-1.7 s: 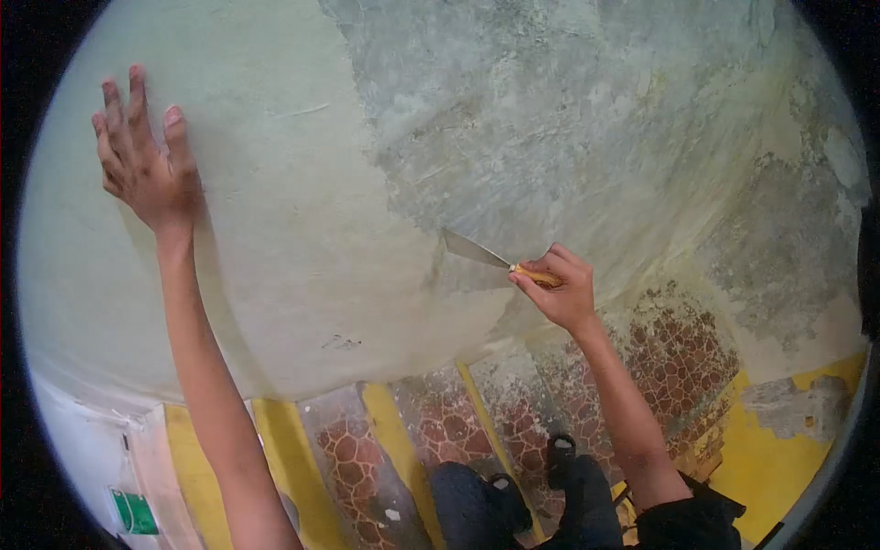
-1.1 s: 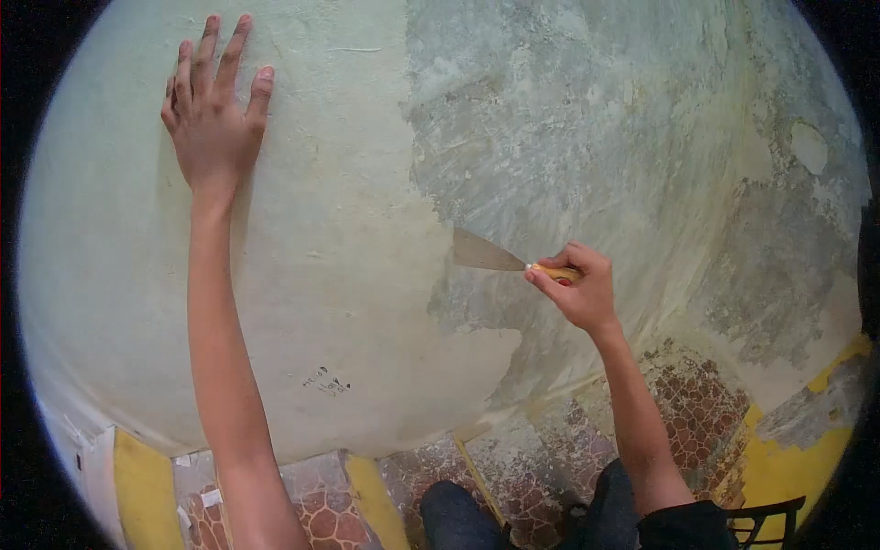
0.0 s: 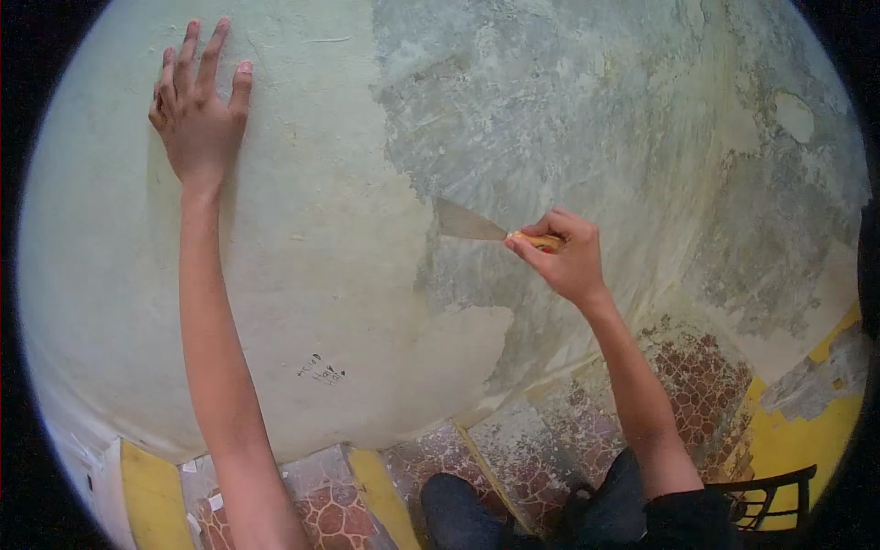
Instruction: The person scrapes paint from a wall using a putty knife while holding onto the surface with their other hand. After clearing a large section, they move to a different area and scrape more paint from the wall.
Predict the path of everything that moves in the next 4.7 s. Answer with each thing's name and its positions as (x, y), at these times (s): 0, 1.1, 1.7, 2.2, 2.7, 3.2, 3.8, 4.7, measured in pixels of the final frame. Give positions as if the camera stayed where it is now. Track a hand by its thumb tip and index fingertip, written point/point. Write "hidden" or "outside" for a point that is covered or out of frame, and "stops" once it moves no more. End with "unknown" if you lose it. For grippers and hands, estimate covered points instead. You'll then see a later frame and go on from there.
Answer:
putty knife with yellow handle: (496, 232) (497, 232) (488, 238) (492, 221) (512, 207) (488, 207) (485, 276) (472, 282)
right hand: (510, 238)/(529, 239) (509, 238)/(532, 240) (502, 249)/(524, 246) (511, 228)/(535, 227) (523, 216)/(546, 208) (506, 211)/(533, 204) (497, 291)/(512, 281) (478, 312)/(482, 291)

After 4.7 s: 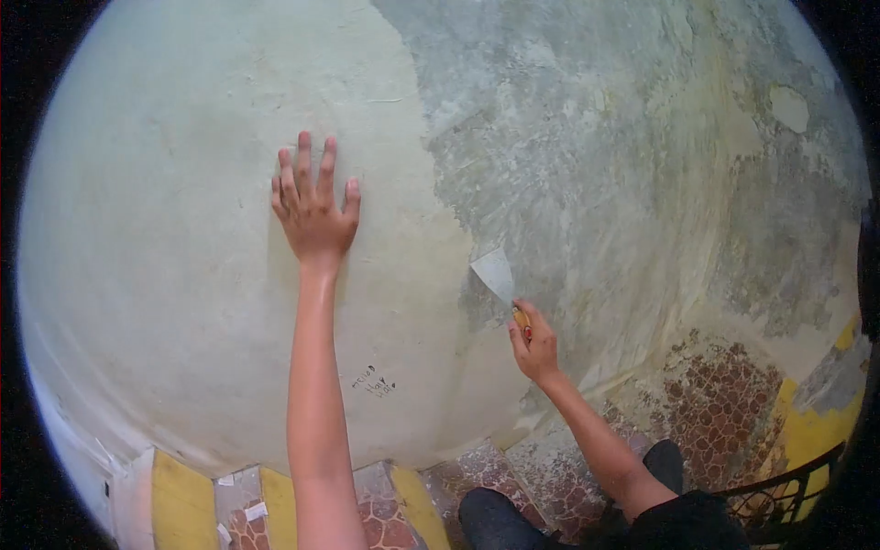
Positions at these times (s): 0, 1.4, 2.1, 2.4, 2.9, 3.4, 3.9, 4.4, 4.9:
putty knife with yellow handle: (507, 296) (499, 288) (497, 292) (495, 288) (486, 293) (486, 283) stops
right hand: (514, 321)/(517, 302) (502, 323)/(501, 290) (500, 326)/(498, 293) (499, 325)/(498, 290) (486, 330)/(490, 296) (488, 324)/(490, 291) (489, 321)/(491, 290) stops

